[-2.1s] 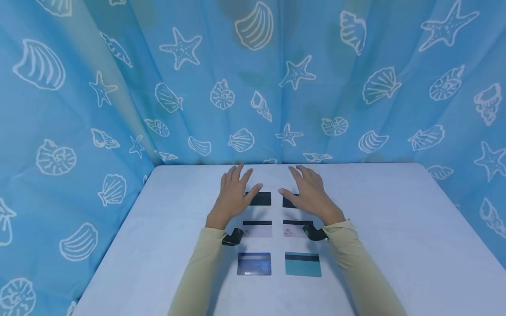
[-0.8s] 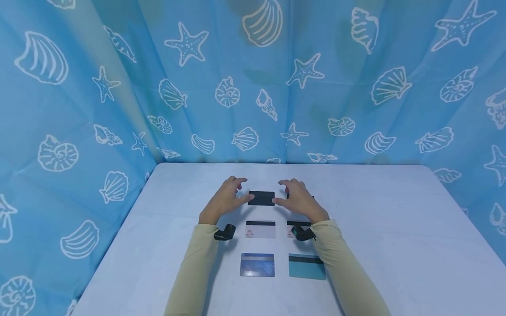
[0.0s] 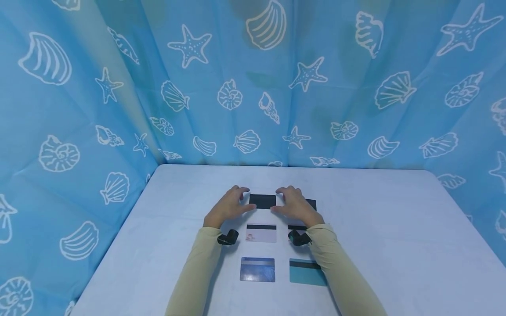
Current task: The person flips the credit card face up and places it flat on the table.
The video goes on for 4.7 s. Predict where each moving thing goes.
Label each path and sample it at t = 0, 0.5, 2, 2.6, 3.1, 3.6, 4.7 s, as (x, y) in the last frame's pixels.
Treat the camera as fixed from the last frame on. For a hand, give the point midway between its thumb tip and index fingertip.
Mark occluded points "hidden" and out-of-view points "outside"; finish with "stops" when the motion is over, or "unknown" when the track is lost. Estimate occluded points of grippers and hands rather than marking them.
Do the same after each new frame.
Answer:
left hand: (256, 197) (257, 199) (257, 200) (257, 201) (257, 201) (258, 201) (267, 198)

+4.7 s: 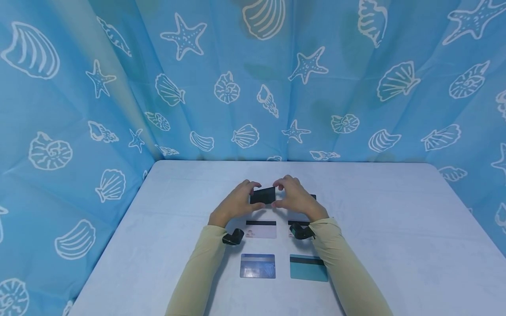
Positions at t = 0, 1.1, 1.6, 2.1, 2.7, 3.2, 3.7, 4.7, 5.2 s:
left hand: (267, 194) (271, 194) (269, 192) (271, 192) (272, 190) (266, 184) (260, 184) (258, 191) (258, 195)

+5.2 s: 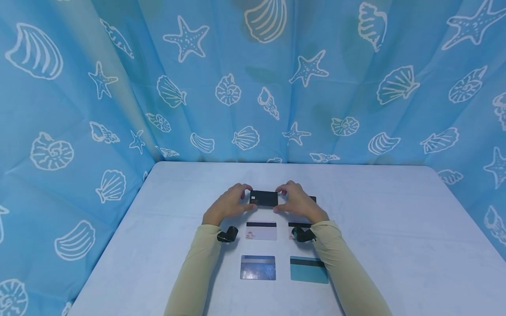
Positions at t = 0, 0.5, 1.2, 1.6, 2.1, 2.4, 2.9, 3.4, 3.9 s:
left hand: (258, 197) (258, 198) (258, 199) (258, 199) (258, 200) (259, 199) (263, 191) (278, 193) (287, 195)
right hand: (277, 199) (277, 201) (277, 201) (277, 201) (277, 199) (282, 189) (293, 184) (307, 187) (311, 191)

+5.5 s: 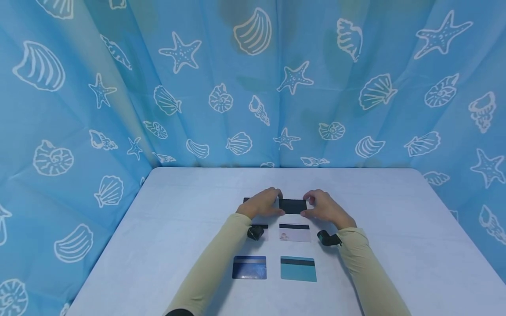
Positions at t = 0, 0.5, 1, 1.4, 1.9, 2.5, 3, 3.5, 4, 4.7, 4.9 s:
left hand: (286, 203) (287, 203) (286, 202) (286, 203) (286, 203) (292, 200) (298, 200) (302, 200) (301, 199) (299, 195) (299, 195)

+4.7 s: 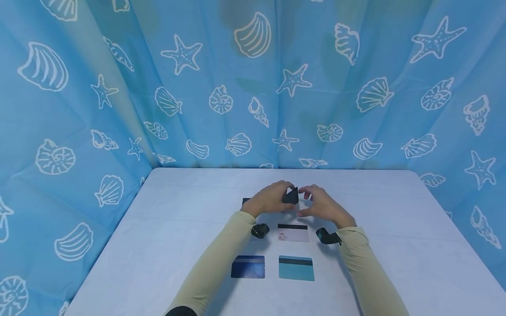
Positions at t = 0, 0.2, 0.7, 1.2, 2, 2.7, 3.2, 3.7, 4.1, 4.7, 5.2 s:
left hand: (297, 196) (297, 195) (298, 195) (300, 194) (295, 189) (289, 189) (285, 193) (284, 197) (285, 200) stops

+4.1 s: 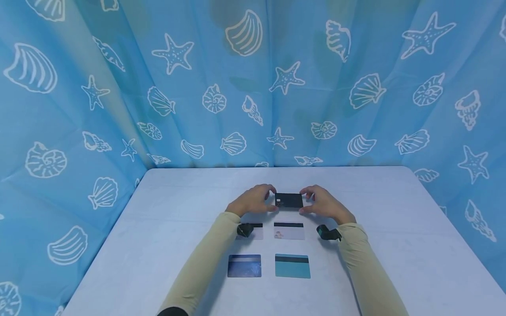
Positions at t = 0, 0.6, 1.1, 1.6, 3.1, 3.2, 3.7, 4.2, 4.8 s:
left hand: (280, 198) (281, 201) (281, 202) (281, 202) (268, 196) (266, 197) (257, 204) (251, 216) (247, 224)
right hand: (301, 201) (302, 203) (302, 203) (302, 203) (290, 186) (286, 187) (269, 198) (263, 210) (260, 220)

